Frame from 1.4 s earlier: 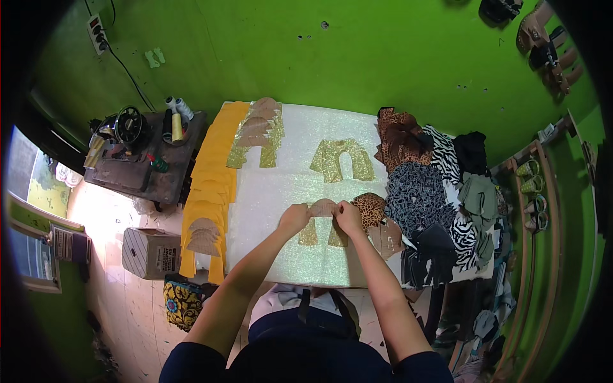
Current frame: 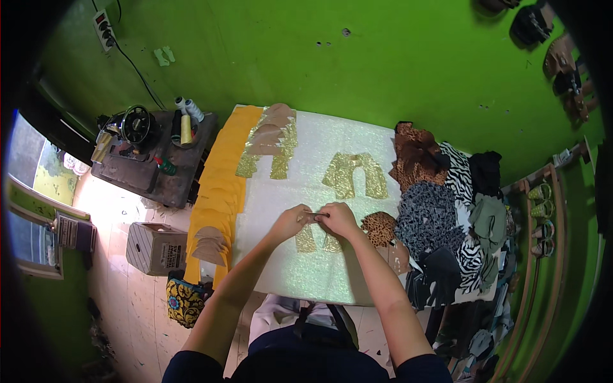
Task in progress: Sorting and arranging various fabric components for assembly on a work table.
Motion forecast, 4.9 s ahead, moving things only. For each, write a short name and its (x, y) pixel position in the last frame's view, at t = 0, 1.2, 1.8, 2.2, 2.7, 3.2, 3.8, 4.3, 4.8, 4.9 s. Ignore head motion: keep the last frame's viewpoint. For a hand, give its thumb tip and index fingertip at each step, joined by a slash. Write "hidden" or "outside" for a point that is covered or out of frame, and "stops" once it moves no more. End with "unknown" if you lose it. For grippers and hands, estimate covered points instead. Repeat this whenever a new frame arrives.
gold sequin U-shaped fabric piece: (317, 231) (274, 166) (265, 166) stops
tan half-round fabric piece: (315, 216) (271, 149) (266, 152) stops
gold sequin U-shaped fabric piece: (360, 171) (360, 171) (355, 179) (343, 186) (331, 246) (336, 264) stops
tan half-round fabric piece: (395, 257) (395, 257) (395, 257) (395, 257) (395, 257) (394, 258) (393, 260) (382, 248) (380, 242) (379, 242)
left hand: (310, 218)/(308, 215) (265, 156)/(269, 148) (344, 168)/(342, 166) (328, 172)/(328, 171) (311, 227)/(312, 225) (329, 248)/(326, 234) (397, 265)/(390, 253) (376, 244)/(380, 244) (375, 238)/(377, 240) (376, 238)/(377, 240)
right hand: (318, 217)/(323, 216) (294, 158)/(296, 153) (359, 174)/(358, 164) (358, 179)/(359, 170) (335, 232)/(337, 224) (388, 239)/(400, 230) (394, 254)/(392, 252) (379, 255)/(385, 242) (387, 232)/(383, 233) (385, 232)/(382, 233)

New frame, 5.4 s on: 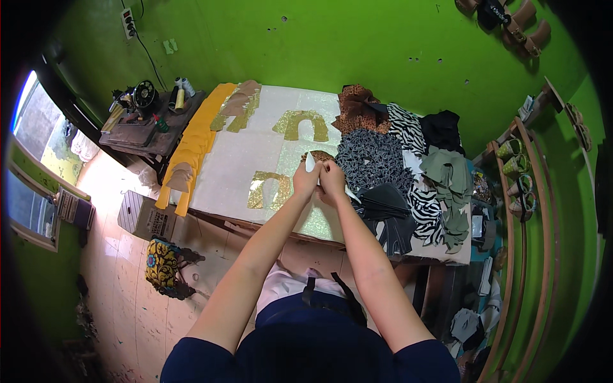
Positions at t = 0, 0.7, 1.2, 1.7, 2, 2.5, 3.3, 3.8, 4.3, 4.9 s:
tan half-round fabric piece: (310, 165) (315, 167) (307, 171) (309, 177) (311, 177) (302, 182) (311, 183) (283, 181) (276, 172) (269, 171)
tan half-round fabric piece: hidden hidden hidden hidden hidden hidden (323, 179) (332, 174) stops
left hand: (316, 163)/(313, 166) (317, 165)/(319, 167) (308, 164)/(308, 167) (312, 180)/(314, 184) (314, 181)/(315, 185) (305, 181)/(305, 184) (310, 191)/(311, 193) (288, 186)/(287, 182) (276, 170)/(270, 164) (258, 173)/(259, 169)
right hand: (318, 163)/(321, 169) (331, 159)/(328, 166) (320, 175)/(320, 175) (323, 176)/(323, 180) (327, 176)/(328, 177) (312, 192)/(313, 190) (331, 179)/(331, 178) (341, 176)/(346, 163) (284, 171)/(282, 169) (276, 174)/(281, 175)

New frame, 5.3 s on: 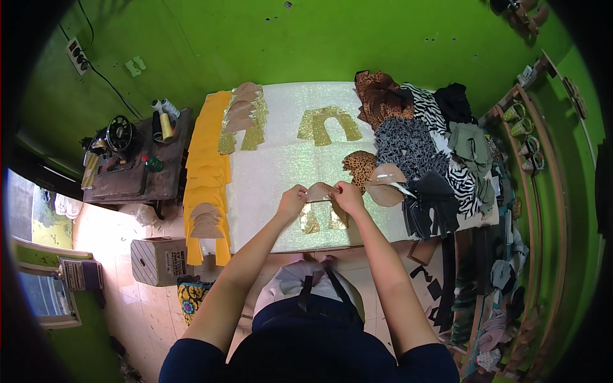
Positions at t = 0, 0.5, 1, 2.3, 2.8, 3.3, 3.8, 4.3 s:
gold sequin U-shaped fabric piece: (322, 212) (322, 212) (322, 212) (240, 143) stops
tan half-round fabric piece: (321, 191) (312, 196) (320, 194) (240, 131) stops
gold sequin U-shaped fabric piece: (334, 122) (334, 122) (334, 122) (334, 122) (332, 116) (330, 124) (328, 129) (326, 157)
left hand: (307, 198)/(306, 192) (305, 202)/(296, 187) (306, 203)/(298, 189) (229, 136)/(227, 134) (275, 136)/(277, 131) (319, 131)/(317, 126) (325, 141)/(319, 132) (307, 149)/(305, 147)
right hand: (329, 193)/(335, 191) (319, 202)/(322, 186) (332, 214)/(336, 188) (258, 132)/(262, 123) (314, 127)/(314, 118) (331, 125)/(328, 121) (334, 135)/(331, 130) (333, 151)/(332, 148)

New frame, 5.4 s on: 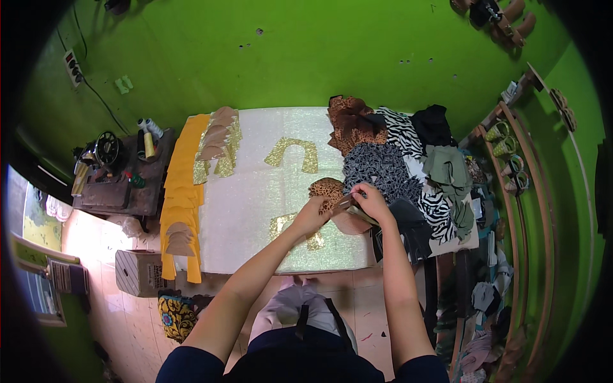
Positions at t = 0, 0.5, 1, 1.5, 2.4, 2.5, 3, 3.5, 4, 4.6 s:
tan half-round fabric piece: (342, 204) (339, 196) (335, 204) (307, 196) (295, 203) (294, 204) (291, 215) stops
tan half-round fabric piece: hidden hidden hidden (340, 194) (359, 205) stops
left hand: (331, 211)/(328, 201) (330, 197)/(331, 196) (333, 208)/(331, 205) (297, 201)/(297, 203) (284, 209)/(281, 210) (285, 209)/(282, 210) (275, 224)/(274, 227) (279, 230)/(276, 231) (274, 229)/(271, 223) (273, 231)/(269, 217)
right hand: (354, 194)/(353, 192) (350, 192)/(352, 187) (337, 196)/(338, 199) (357, 189)/(358, 194) (321, 207)/(324, 206) (316, 208)/(316, 207) (303, 217)/(306, 216) (304, 219)/(311, 217) (290, 239)/(288, 222) (321, 215)/(317, 208)

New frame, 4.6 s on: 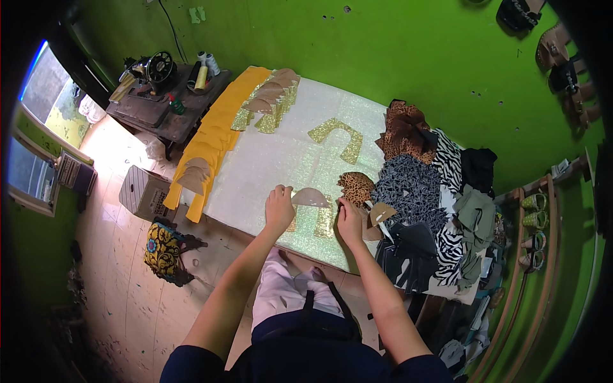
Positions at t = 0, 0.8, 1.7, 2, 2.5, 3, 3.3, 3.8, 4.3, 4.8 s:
gold sequin U-shaped fabric piece: (310, 215) (311, 208) (246, 131) (254, 122) stops
tan half-round fabric piece: (310, 198) (316, 197) (254, 122) (260, 110) stops
gold sequin U-shaped fabric piece: (337, 134) (337, 134) (337, 134) (337, 134) (340, 133) (335, 150) (312, 176) (316, 202) (309, 202) (309, 202)
tan half-round fabric piece: (382, 213) (382, 213) (382, 213) (382, 213) (382, 213) (382, 213) (382, 213) (377, 211) (369, 216) (326, 193)
left hand: (290, 203)/(292, 189) (304, 197)/(304, 189) (247, 124)/(246, 116) (247, 115)/(246, 106) (326, 134)/(334, 125) (326, 149)/(328, 145) (305, 171)/(305, 164) (319, 191)/(320, 178) (373, 200)/(375, 207) (317, 192)/(316, 192)
right hand: (342, 207)/(341, 198) (330, 199)/(330, 196) (272, 129)/(276, 128) (279, 119)/(286, 116) (355, 147)/(364, 133) (344, 150)/(348, 149) (329, 168)/(331, 174) (362, 211)/(368, 200) (379, 206)/(378, 205) (337, 197)/(340, 193)

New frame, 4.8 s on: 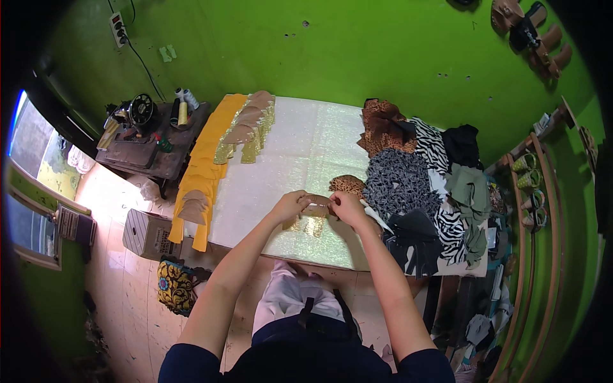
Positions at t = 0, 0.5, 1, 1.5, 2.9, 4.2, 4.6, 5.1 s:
gold sequin U-shaped fabric piece: (306, 217) (306, 217) (306, 217) (306, 217) (304, 213) (240, 169) (236, 154) (245, 155)
tan half-round fabric piece: (318, 201) (305, 198) (309, 200) (309, 203) (305, 201) (244, 157) (241, 142) (245, 137)
left hand: (310, 202)/(309, 203) (295, 200)/(289, 202) (299, 201)/(293, 201) (299, 204)/(292, 205) (299, 205)/(298, 195) (232, 164)/(230, 166) (226, 153)/(223, 149) (254, 156)/(251, 143)
right hand: (330, 203)/(332, 198) (318, 196)/(320, 195) (325, 199)/(326, 199) (324, 205)/(325, 202) (315, 204)/(317, 198) (253, 158)/(260, 150) (252, 144)/(258, 133) (254, 157)/(255, 143)

